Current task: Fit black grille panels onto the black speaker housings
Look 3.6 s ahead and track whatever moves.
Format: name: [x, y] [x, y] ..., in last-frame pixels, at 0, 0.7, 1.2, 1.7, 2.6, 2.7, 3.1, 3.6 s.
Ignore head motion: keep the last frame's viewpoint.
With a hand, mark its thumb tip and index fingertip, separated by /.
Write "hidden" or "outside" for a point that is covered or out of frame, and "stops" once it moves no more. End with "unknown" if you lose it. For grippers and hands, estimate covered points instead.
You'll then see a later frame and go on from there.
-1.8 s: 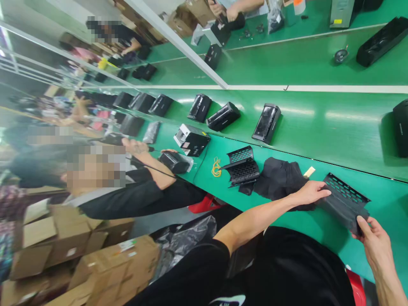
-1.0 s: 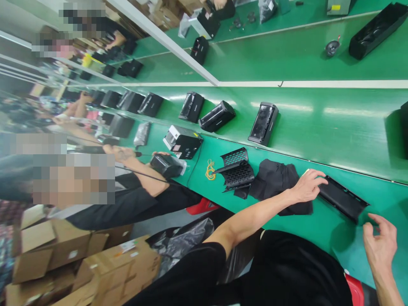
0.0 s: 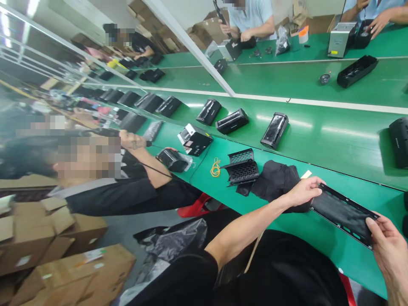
black perforated grille panel: [344, 215] [343, 214] [345, 214] [343, 212] [344, 212] [344, 212] [343, 211] [339, 207]
black mesh cloth sheet: [343, 215] [342, 214] [343, 214] [343, 212] [343, 212] [343, 212] [342, 211] [337, 207]
left hand: [325, 194]/[325, 188] [329, 192]/[324, 187] [326, 191]/[326, 186] [322, 193]/[324, 185] [320, 196]/[325, 184] [320, 196]/[325, 184] [320, 195]/[325, 183] [310, 186]/[317, 178]

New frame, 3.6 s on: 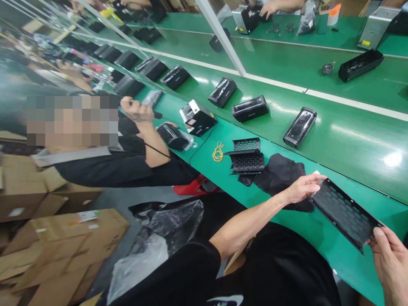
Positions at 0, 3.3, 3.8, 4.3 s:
black perforated grille panel: [344, 213] hidden hidden [373, 221]
black speaker housing: [300, 127] hidden hidden [374, 239]

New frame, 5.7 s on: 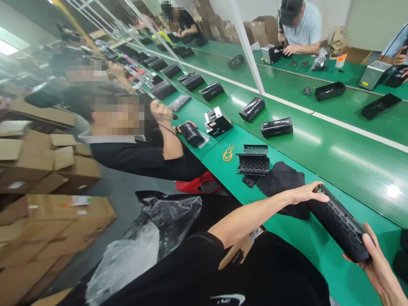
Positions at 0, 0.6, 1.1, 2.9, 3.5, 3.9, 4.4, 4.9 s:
black perforated grille panel: [340, 224] hidden hidden [386, 175] [386, 175] hidden hidden hidden
black speaker housing: [341, 224] hidden hidden [382, 176] [382, 176] [382, 176] hidden hidden
black perforated grille panel: [254, 165] [254, 165] [256, 170] [334, 246] [330, 241] [330, 239] [330, 240] [329, 236]
black mesh cloth sheet: hidden hidden hidden [335, 250] [330, 243] [329, 242] [329, 242] [328, 239]
left hand: [330, 200]/[326, 187] [299, 179]/[297, 181] [252, 168]/[251, 166] [342, 244]/[341, 241] [319, 221]/[322, 213] [317, 216]/[320, 210] [315, 212]/[319, 207] [312, 215]/[319, 209]

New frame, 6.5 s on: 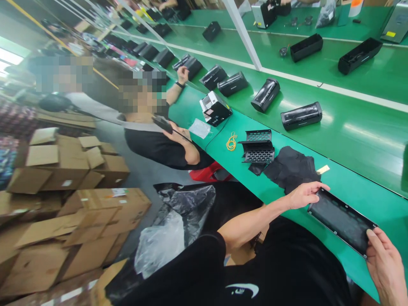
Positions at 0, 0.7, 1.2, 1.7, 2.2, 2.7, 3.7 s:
black perforated grille panel: [342, 221] [340, 222] [333, 216] [327, 205] [306, 185] [285, 164] [332, 156]
black mesh cloth sheet: [341, 221] [339, 222] [332, 216] [327, 206] [306, 185] [284, 165] hidden
black speaker housing: [302, 116] [302, 116] [302, 116] [302, 116] [302, 116] [334, 129] hidden
left hand: [320, 203]/[329, 191] [316, 202]/[326, 191] [311, 198]/[319, 187] [300, 174]/[312, 181] unknown
right hand: [366, 228]/[371, 231] [370, 231]/[372, 232] [353, 224]/[363, 221] [353, 204]/[360, 204] [319, 140]/[328, 124] [342, 121]/[347, 124] unknown

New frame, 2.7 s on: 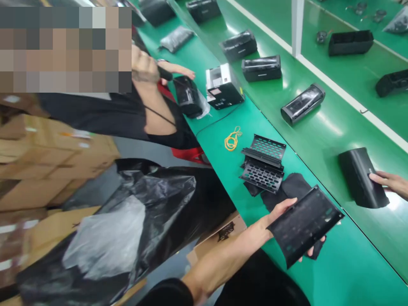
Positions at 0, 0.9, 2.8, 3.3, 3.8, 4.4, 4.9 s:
black perforated grille panel: [306, 225] [353, 213] [383, 208] [363, 250] hidden hidden hidden
black speaker housing: [363, 177] hidden [362, 297] outside outside outside [336, 271]
left hand: [276, 225]/[298, 223] [344, 199]/[366, 214] [323, 239]/[343, 211] [319, 303]/[336, 292] [314, 259]/[335, 212] [314, 263]/[331, 217] [325, 238]/[327, 206]

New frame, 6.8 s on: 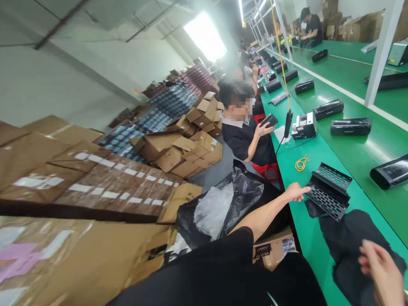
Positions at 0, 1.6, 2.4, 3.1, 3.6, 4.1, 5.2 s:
black perforated grille panel: [326, 200] [377, 248] [377, 248] [377, 248] [383, 243] [379, 250] outside
black mesh cloth sheet: hidden [370, 301] outside outside [378, 258] [376, 261] outside
left hand: [315, 189]/[304, 192] [353, 278]/[343, 279] outside [375, 277]/[369, 270] [362, 235]/[353, 232] [359, 226]/[357, 224] [385, 272]/[375, 259]
right hand: [356, 232]/[356, 237] outside outside outside [407, 277]/outside outside outside

